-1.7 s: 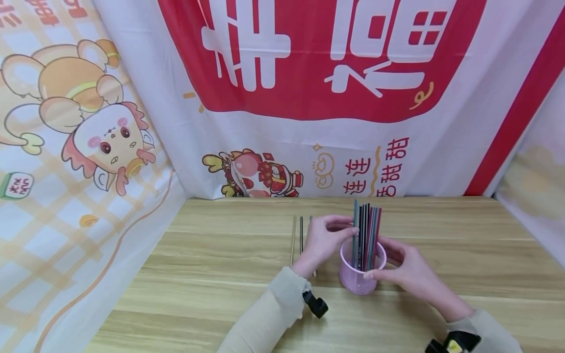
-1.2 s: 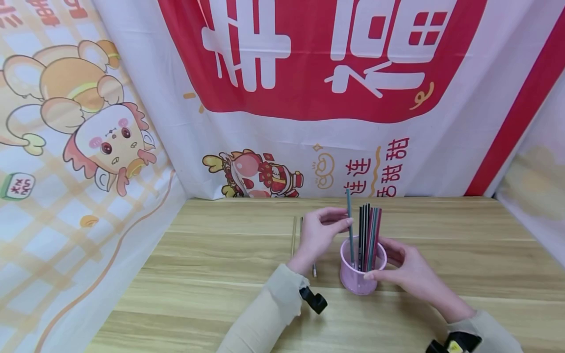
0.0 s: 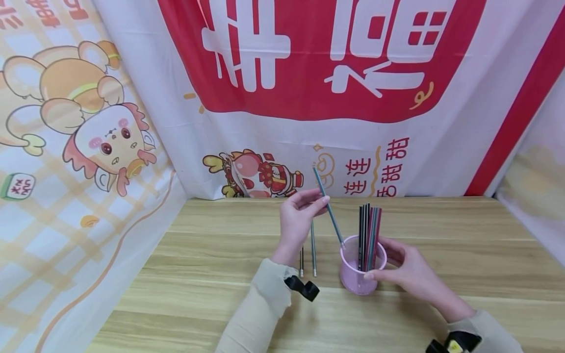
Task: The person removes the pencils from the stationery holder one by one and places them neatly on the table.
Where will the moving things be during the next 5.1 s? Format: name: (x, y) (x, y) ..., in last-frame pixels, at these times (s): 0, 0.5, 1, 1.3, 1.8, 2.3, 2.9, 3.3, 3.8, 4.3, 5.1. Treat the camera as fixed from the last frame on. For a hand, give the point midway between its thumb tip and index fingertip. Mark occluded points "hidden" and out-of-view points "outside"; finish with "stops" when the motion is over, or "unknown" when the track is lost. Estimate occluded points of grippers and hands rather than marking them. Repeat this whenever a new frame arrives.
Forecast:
teal pencil: (329, 208) (315, 203) (297, 204) (291, 207) (284, 214) (282, 228) (282, 240) (282, 243) (283, 243) (283, 244) (283, 248)
left hand: (320, 194) (303, 187) (286, 189) (282, 192) (278, 198) (276, 210) (281, 224) (281, 228) (281, 229) (281, 228) (281, 205)

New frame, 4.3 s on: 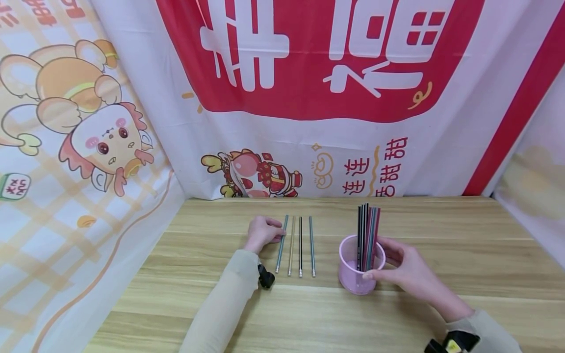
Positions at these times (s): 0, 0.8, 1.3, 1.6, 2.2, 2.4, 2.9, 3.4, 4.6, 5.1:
left hand: (280, 228) (279, 205) (298, 203) (317, 210) (337, 219) (342, 223) (353, 228) (357, 230) (355, 225) (353, 223)

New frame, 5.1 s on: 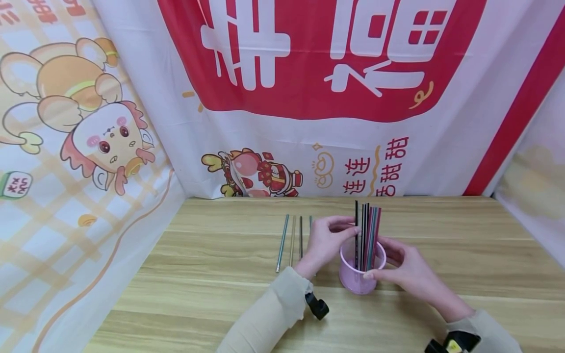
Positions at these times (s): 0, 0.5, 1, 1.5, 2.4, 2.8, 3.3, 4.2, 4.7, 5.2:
black pencil with white markings: (357, 235) (355, 231) (351, 227) (344, 217) (314, 203) (302, 206) (289, 212) (265, 211) (260, 218) (262, 232)
left hand: (353, 223) (351, 217) (345, 211) (337, 202) (305, 189) (293, 192) (282, 198) (259, 196) (257, 200) (260, 212)

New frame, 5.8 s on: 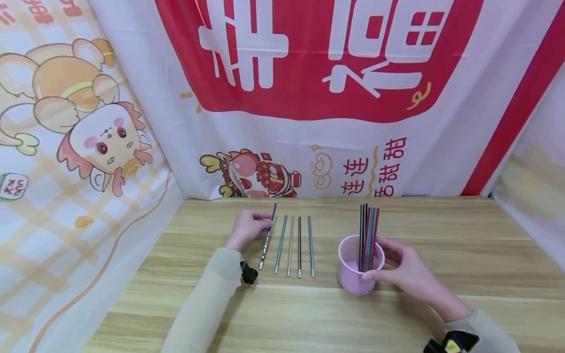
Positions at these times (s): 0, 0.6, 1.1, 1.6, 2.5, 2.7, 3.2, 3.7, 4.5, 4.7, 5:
left hand: (268, 220) (270, 226) (271, 228) (270, 227) (277, 205) (291, 205) (331, 218) (351, 232) (351, 233) (350, 232) (347, 227)

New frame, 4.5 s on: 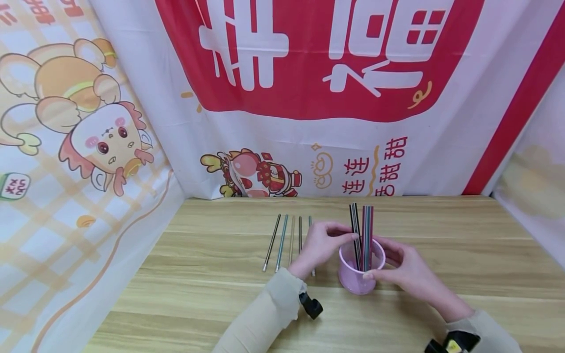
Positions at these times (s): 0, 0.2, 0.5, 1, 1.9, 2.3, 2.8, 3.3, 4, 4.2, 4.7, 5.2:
black pencil: (354, 236) (354, 236) (351, 235) (344, 220) (301, 201) (280, 204) (258, 213) (259, 233) (261, 238) stops
left hand: (352, 233) (351, 231) (348, 227) (338, 211) (295, 191) (275, 194) (257, 199) (260, 219) (262, 228) stops

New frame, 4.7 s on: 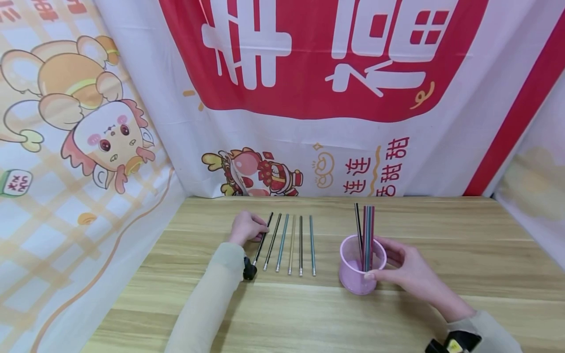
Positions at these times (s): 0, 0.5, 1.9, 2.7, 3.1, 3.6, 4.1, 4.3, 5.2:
black pencil: (360, 235) (360, 235) (360, 235) (360, 235) (359, 234) (356, 231) (348, 222) (346, 218) (324, 197)
left hand: (263, 228) (264, 227) (345, 225) (357, 231) (356, 230) (351, 223) (342, 212) (339, 207) (317, 187)

